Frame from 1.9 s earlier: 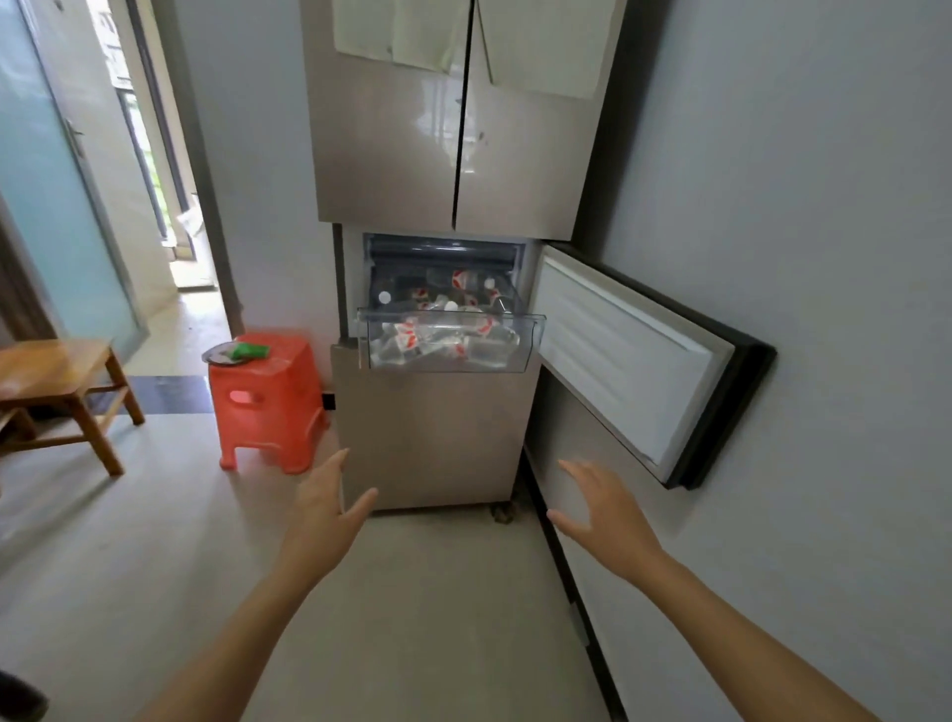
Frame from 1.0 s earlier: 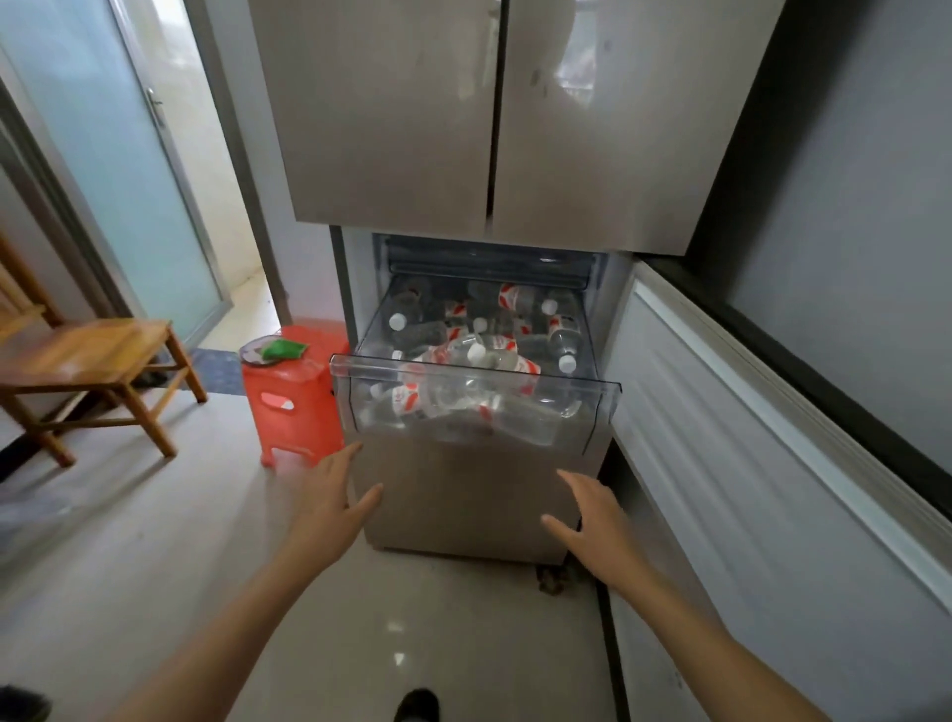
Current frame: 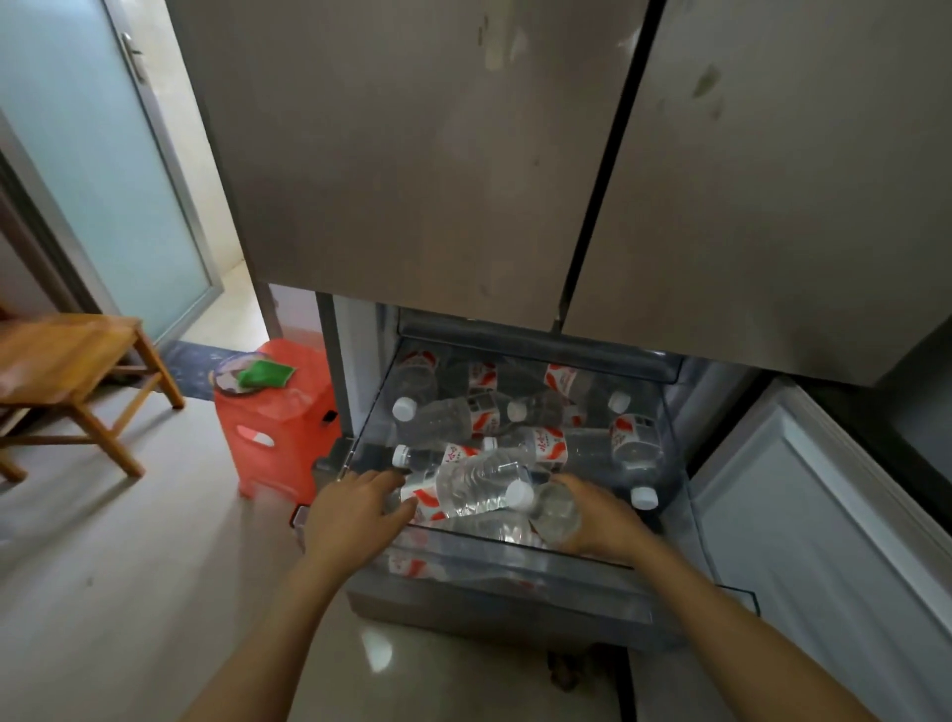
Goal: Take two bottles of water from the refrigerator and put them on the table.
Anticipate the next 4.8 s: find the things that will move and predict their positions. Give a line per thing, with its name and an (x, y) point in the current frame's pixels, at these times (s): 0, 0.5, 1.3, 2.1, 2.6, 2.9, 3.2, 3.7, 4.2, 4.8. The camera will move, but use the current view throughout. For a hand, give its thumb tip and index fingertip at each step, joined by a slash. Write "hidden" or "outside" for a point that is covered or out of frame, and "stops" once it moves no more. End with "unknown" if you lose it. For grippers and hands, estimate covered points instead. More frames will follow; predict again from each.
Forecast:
clear water bottle with red label: (555, 509) (638, 507) (637, 508) (638, 508) (633, 508) (632, 508) (632, 509) (633, 509) (639, 480) (546, 507)
clear water bottle with red label: (464, 485) (479, 482) (479, 484) (454, 429) (384, 458) (385, 465) (391, 468) (396, 469) (419, 424) (341, 538)
left hand: (412, 497)/(405, 466) (427, 500)/(423, 465) (442, 514)/(454, 465) (478, 427)/(501, 411) (400, 462)/(421, 444) (393, 479)/(417, 469) (416, 469)/(356, 385) (421, 466)/(377, 418) (448, 407)/(398, 358) (364, 518)/(331, 411)
right hand: (536, 542)/(537, 485) (618, 517)/(658, 456) (610, 524)/(651, 466) (608, 522)/(650, 466) (605, 526)/(642, 464) (608, 530)/(643, 464) (606, 530)/(642, 466) (607, 529)/(644, 467) (615, 470)/(673, 413) (554, 517)/(567, 396)

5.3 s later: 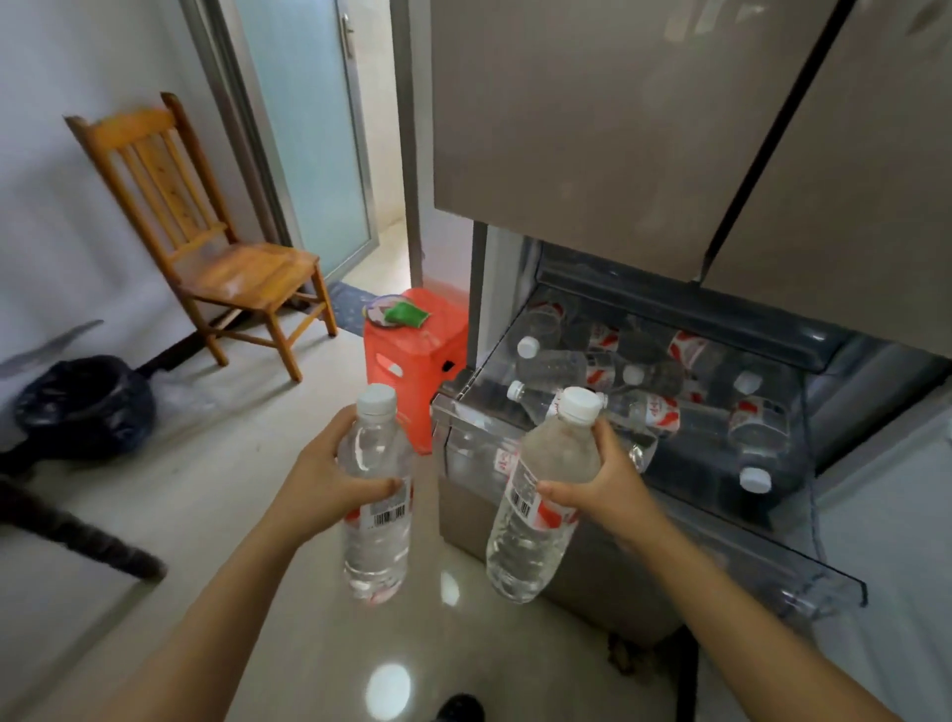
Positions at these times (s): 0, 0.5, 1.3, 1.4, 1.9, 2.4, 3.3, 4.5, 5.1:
clear water bottle with red label: (541, 496) (492, 697) hidden hidden hidden hidden hidden hidden outside
clear water bottle with red label: (376, 496) outside hidden hidden hidden hidden hidden hidden outside
left hand: (412, 483)/(390, 410) outside unknown
right hand: (528, 484)/(561, 410) (454, 671)/(461, 558) unknown

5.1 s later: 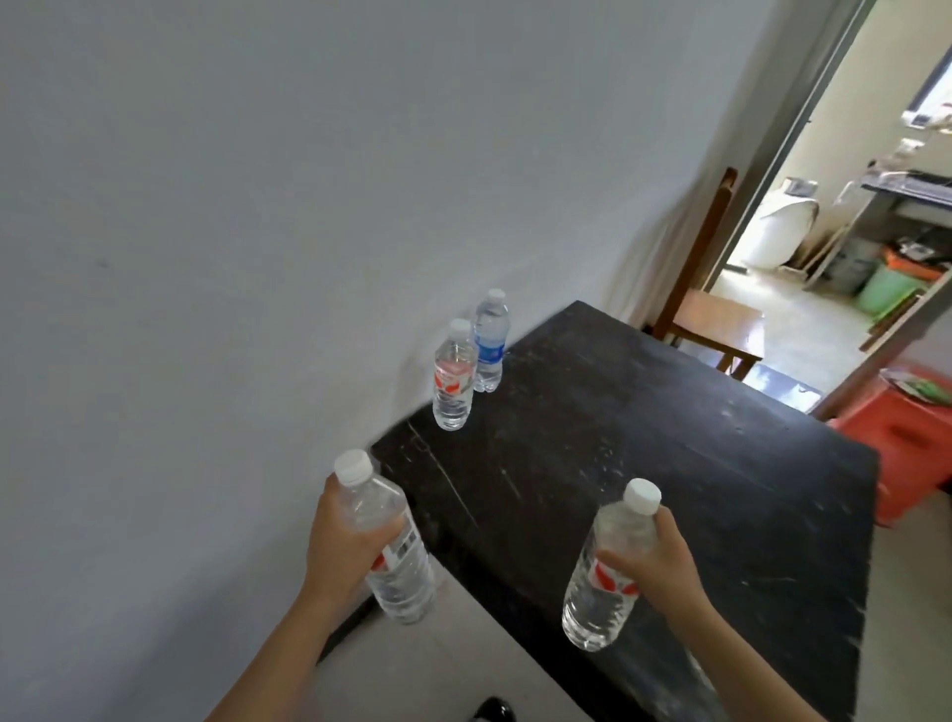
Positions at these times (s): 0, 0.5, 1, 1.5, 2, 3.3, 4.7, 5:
clear water bottle with red label: (610, 567) (659, 470) (653, 417) (580, 322) (555, 310) stops
clear water bottle with red label: (385, 539) (519, 408) (549, 341) (540, 309) (533, 309) (533, 305) (509, 314) (509, 314)
left hand: (413, 510)/(380, 483) (537, 395)/(516, 379) (569, 343)/(545, 322) (550, 315)/(538, 309) (544, 319)/(530, 311) (562, 316)/(516, 294) (616, 404)/(626, 366) (722, 545)/(755, 499)
right hand: (592, 537)/(611, 526) (645, 446)/(673, 437) (639, 402)/(671, 384) (567, 312)/(589, 293) (547, 310)/(555, 285) (594, 325)/(617, 306) (712, 475)/(769, 429) outside

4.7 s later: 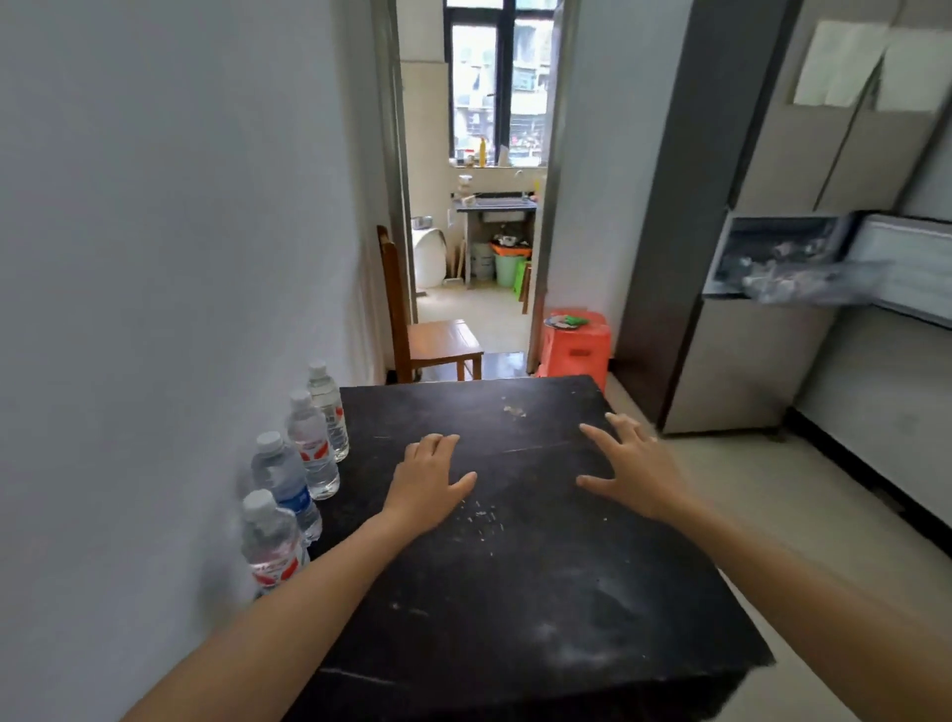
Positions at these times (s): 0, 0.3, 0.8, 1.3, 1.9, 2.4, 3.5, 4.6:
left hand: (474, 467)/(455, 428) (632, 521)/(618, 470) outside unknown
right hand: (575, 471)/(580, 411) outside/(832, 625) unknown

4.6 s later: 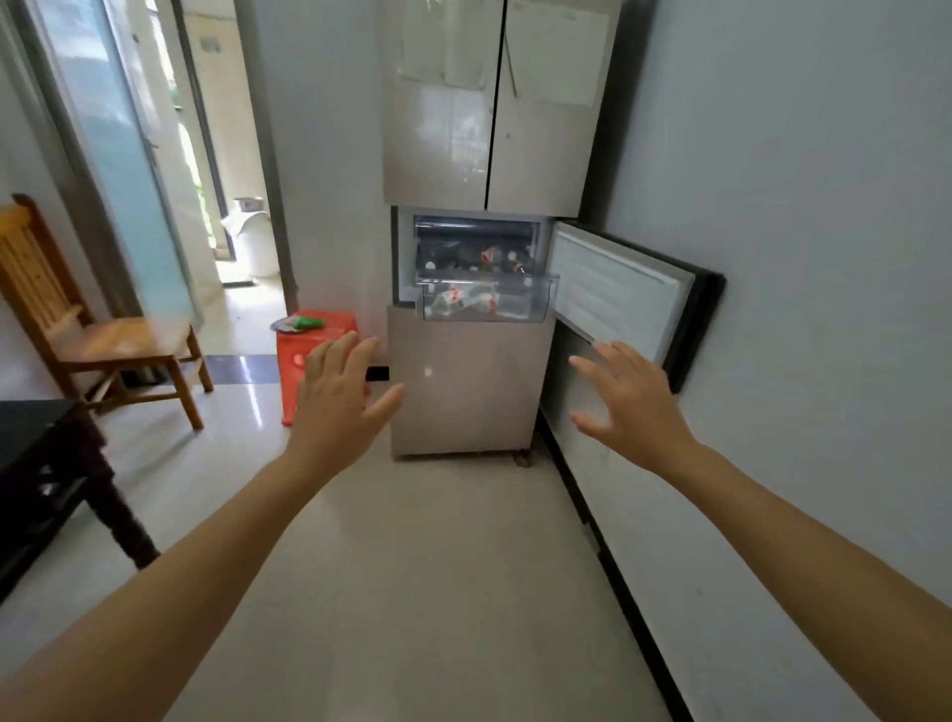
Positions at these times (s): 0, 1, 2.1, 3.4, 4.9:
clear water bottle with red label: hidden (460, 300) (460, 300) (456, 250) (441, 263)
clear water bottle with red label: hidden (496, 302) (496, 302) (496, 302) (494, 267)
left hand: (402, 385)/(373, 341) (408, 290)/(394, 286) (441, 254)/(433, 262) (465, 238)/(453, 236) (453, 257)/(437, 249)
right hand: (571, 417)/(578, 360) (494, 326)/(501, 308) (466, 268)/(463, 266) (455, 253)/(451, 230) (486, 262)/(494, 248)

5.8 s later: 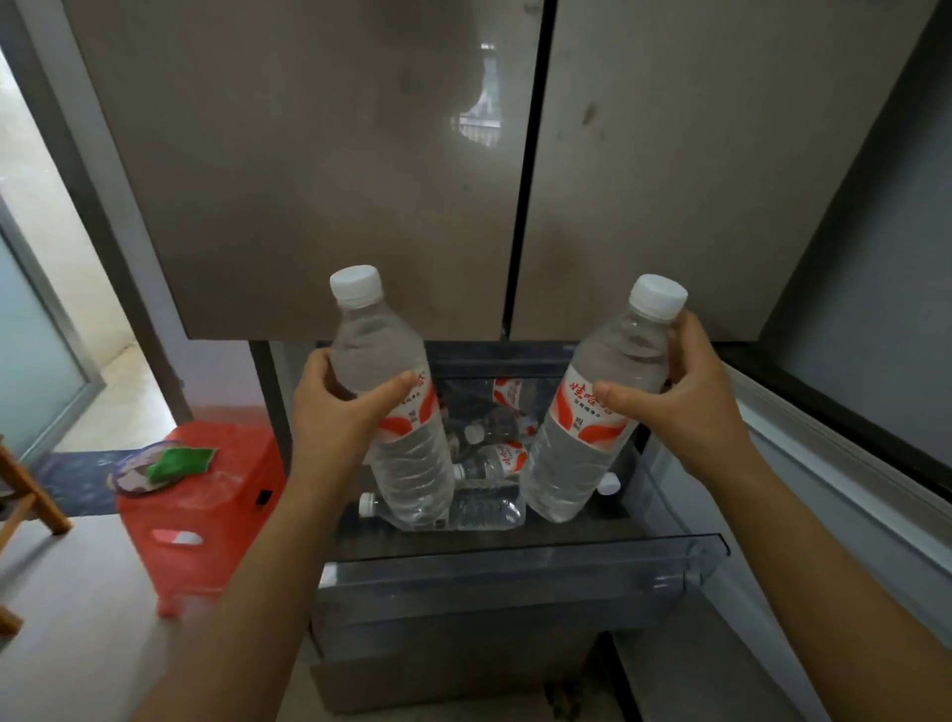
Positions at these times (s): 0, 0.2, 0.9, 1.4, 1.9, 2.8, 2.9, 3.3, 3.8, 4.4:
clear water bottle with red label: (393, 399) (371, 439) hidden hidden hidden hidden hidden hidden hidden hidden
clear water bottle with red label: (598, 400) (620, 427) outside hidden hidden hidden hidden hidden hidden hidden
left hand: (414, 374)/(372, 344) (362, 380)/(328, 357) unknown
right hand: (589, 383)/(630, 304) (582, 384)/(615, 312) outside unknown

